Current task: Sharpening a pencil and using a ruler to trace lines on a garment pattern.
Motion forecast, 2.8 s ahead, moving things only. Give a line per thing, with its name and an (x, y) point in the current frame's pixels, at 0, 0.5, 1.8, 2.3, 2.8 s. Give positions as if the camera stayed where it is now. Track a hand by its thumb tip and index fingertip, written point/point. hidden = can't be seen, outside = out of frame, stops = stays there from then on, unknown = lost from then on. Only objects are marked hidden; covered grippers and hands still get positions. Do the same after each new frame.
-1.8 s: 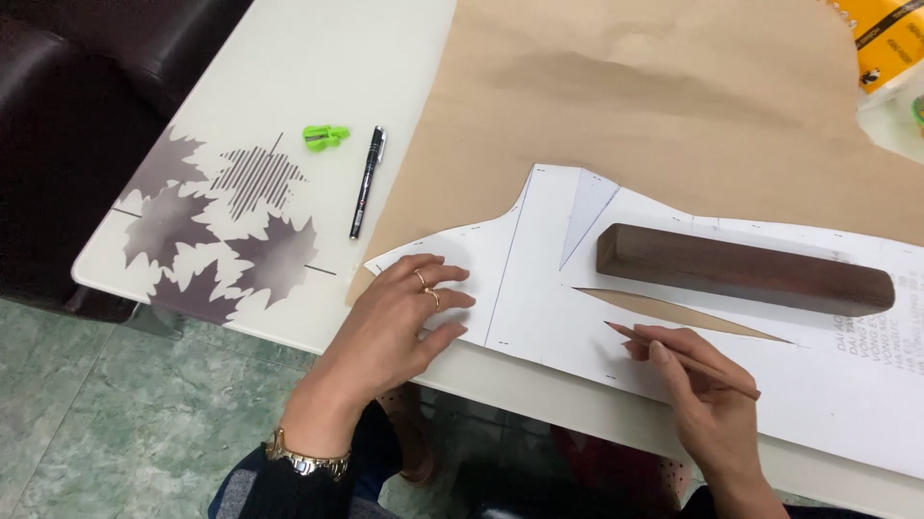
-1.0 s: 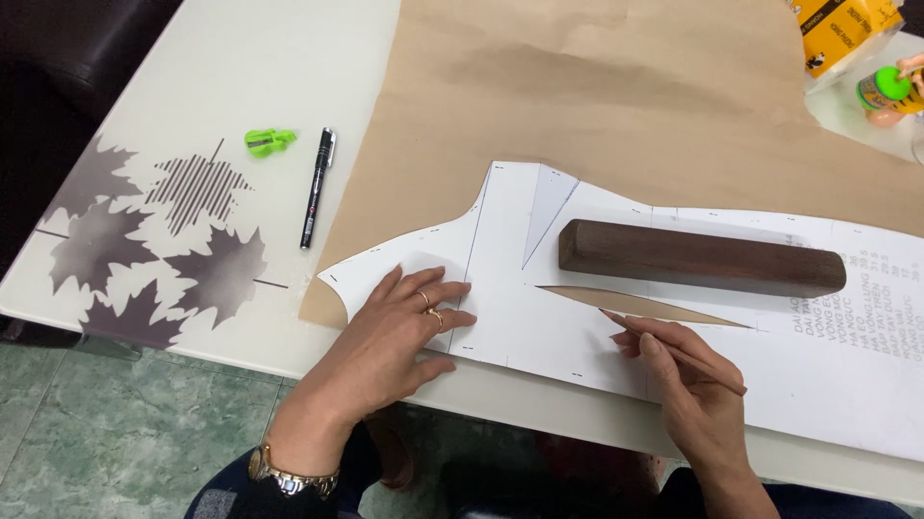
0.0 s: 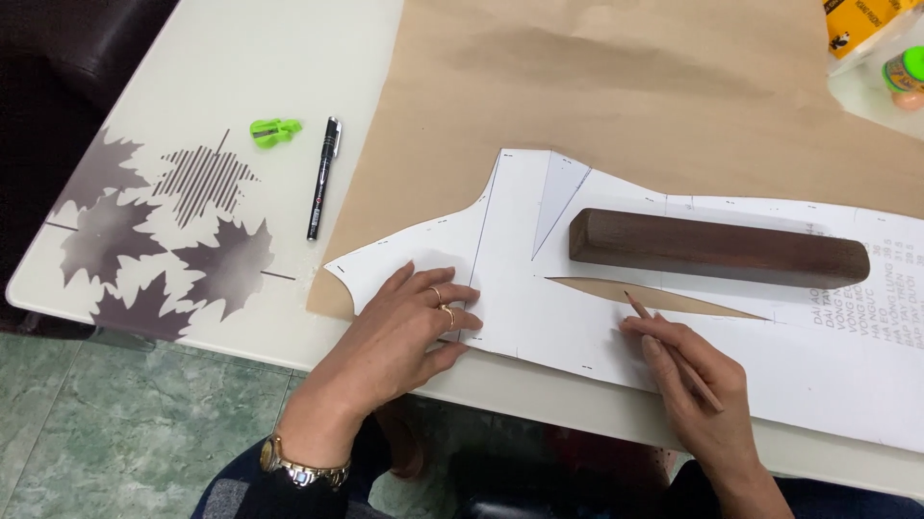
brown wooden pencil: (674, 352) (700, 358) outside (777, 459) hidden
left hand: (459, 351)/(471, 336) (481, 349)/(475, 336) unknown
right hand: (648, 344)/(627, 330) (678, 348)/(650, 333) outside (737, 493)/(746, 489) (622, 370)/(642, 366)

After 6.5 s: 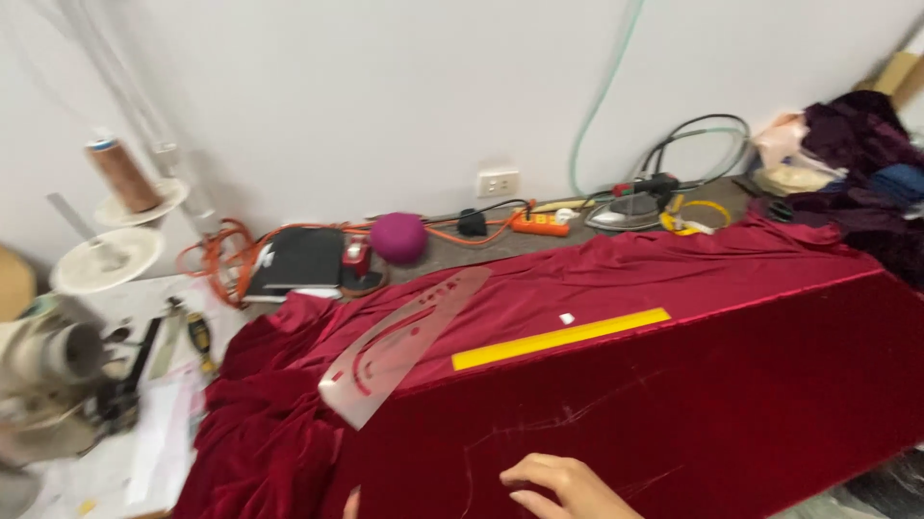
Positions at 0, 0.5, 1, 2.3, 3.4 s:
brown wooden pencil: hidden hidden (408, 430) (486, 347) (234, 490)
yellow ruler: (562, 339) (562, 339) (562, 339) (576, 334) (422, 402)
right hand: (510, 495)/(501, 483) (533, 402)/(548, 399) (577, 326)/(573, 325) (576, 332)/(577, 329) (483, 400)/(470, 357)

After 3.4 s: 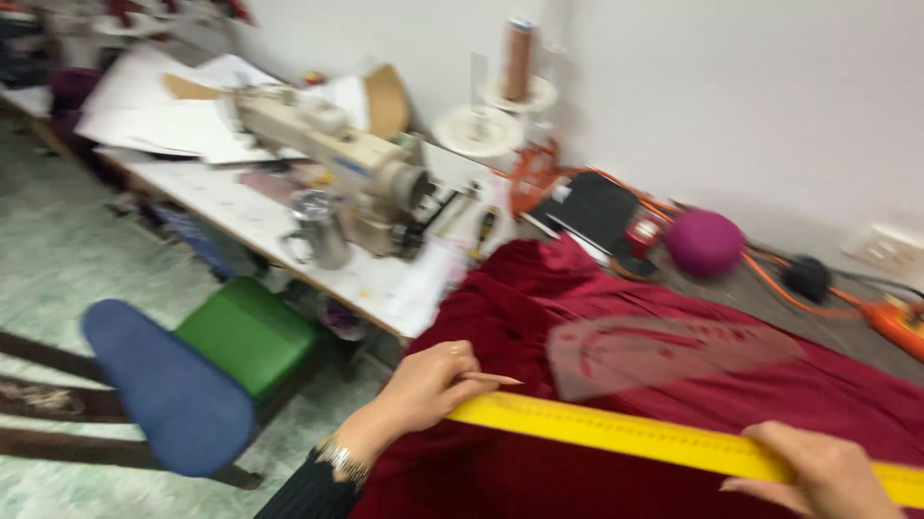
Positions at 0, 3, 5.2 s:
yellow ruler: (693, 448) outside hidden
thin black-handled tool: hidden (235, 58) (319, 81)
left hand: (483, 379)/(463, 386) (44, 256)/(54, 253) unknown
right hand: (729, 488)/(747, 433) (220, 115)/(221, 119) (334, 75)/(331, 75)

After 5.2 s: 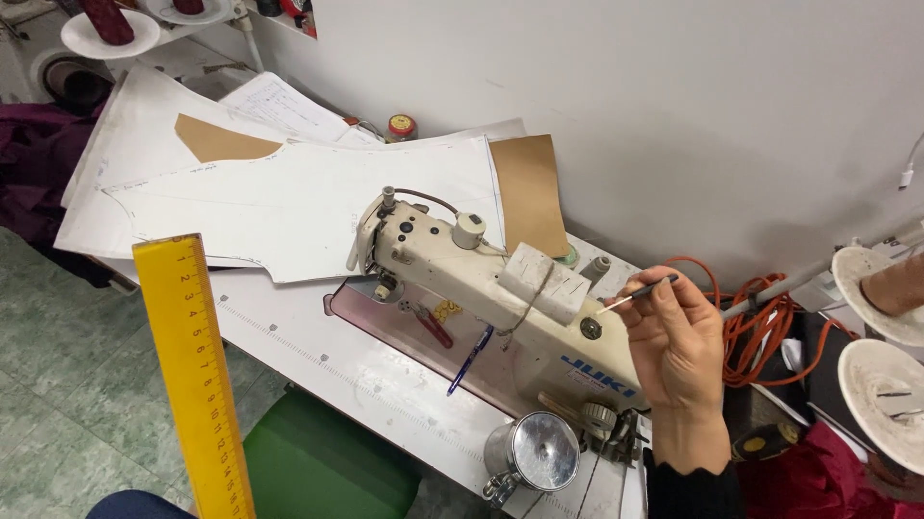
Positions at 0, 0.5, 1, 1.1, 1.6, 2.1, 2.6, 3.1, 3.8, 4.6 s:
thin black-handled tool: (637, 294) (581, 255) (563, 266) (563, 266) hidden hidden hidden hidden hidden hidden
right hand: (660, 282)/(645, 274) (588, 246)/(583, 242) (594, 268)/(594, 260) (492, 351)/(492, 361) unknown

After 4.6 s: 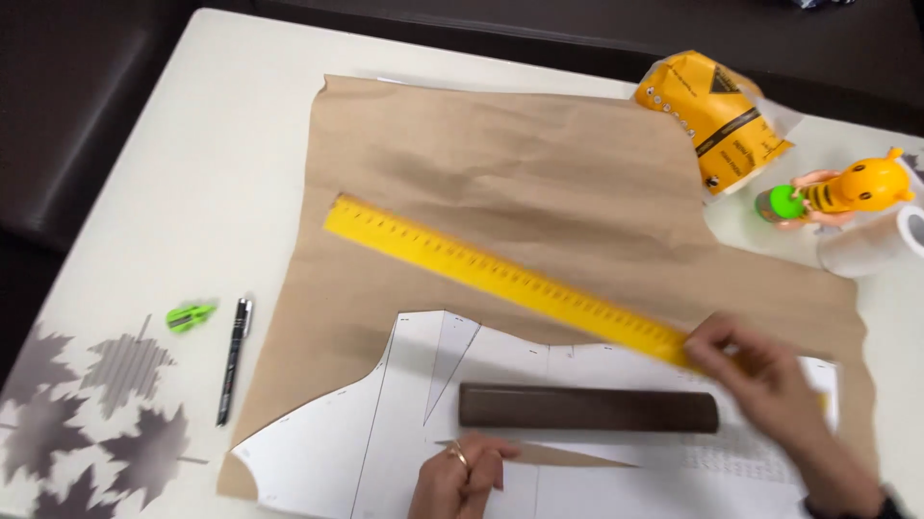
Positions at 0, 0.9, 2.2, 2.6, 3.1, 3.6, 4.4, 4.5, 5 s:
brown wooden pencil: hidden (463, 449) (518, 505) (544, 496) outside (737, 492) (739, 491) (748, 504) (767, 504)
yellow ruler: (563, 306) (645, 323) outside outside (748, 486) (744, 461) outside outside outside
left hand: (487, 450)/(515, 459) (456, 480)/(472, 443) (512, 518)/(529, 484) (539, 508)/(541, 477) outside (733, 512)/(732, 486) (735, 513)/(737, 493) outside/(752, 484) outside
right hand: (692, 350)/(691, 358) (724, 341)/(725, 350) (718, 494)/(714, 505) (687, 504)/(688, 518) outside outside outside outside outside

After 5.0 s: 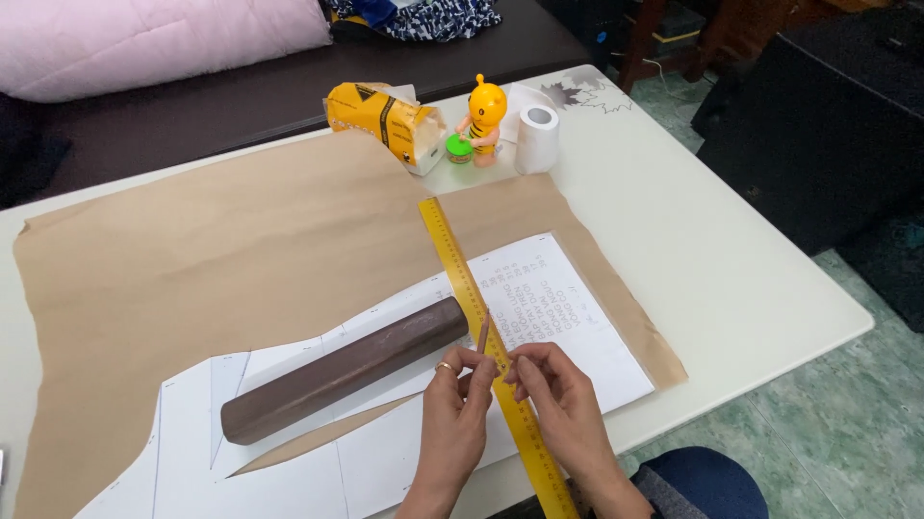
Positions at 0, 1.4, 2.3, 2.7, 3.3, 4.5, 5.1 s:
brown wooden pencil: (481, 339) (511, 385) (506, 387) (506, 387) (507, 392) (504, 400) (510, 403)
yellow ruler: (494, 350) (474, 311) (472, 311) (471, 312) (473, 313) stops
small sewing pin: (502, 363) (366, 274) stops
left hand: (492, 358)/(491, 379) (470, 288)/(464, 246) (465, 278)/(465, 250) (465, 277)/(463, 254) (461, 283)/(458, 253) (459, 288)/(465, 255) (461, 291)/(463, 255)
right hand: (519, 365)/(505, 361) (487, 414)/(497, 357) (485, 415)/(493, 369) (487, 413)/(492, 369) (486, 418)/(493, 371) (484, 434)/(490, 384) (489, 426)/(498, 384)

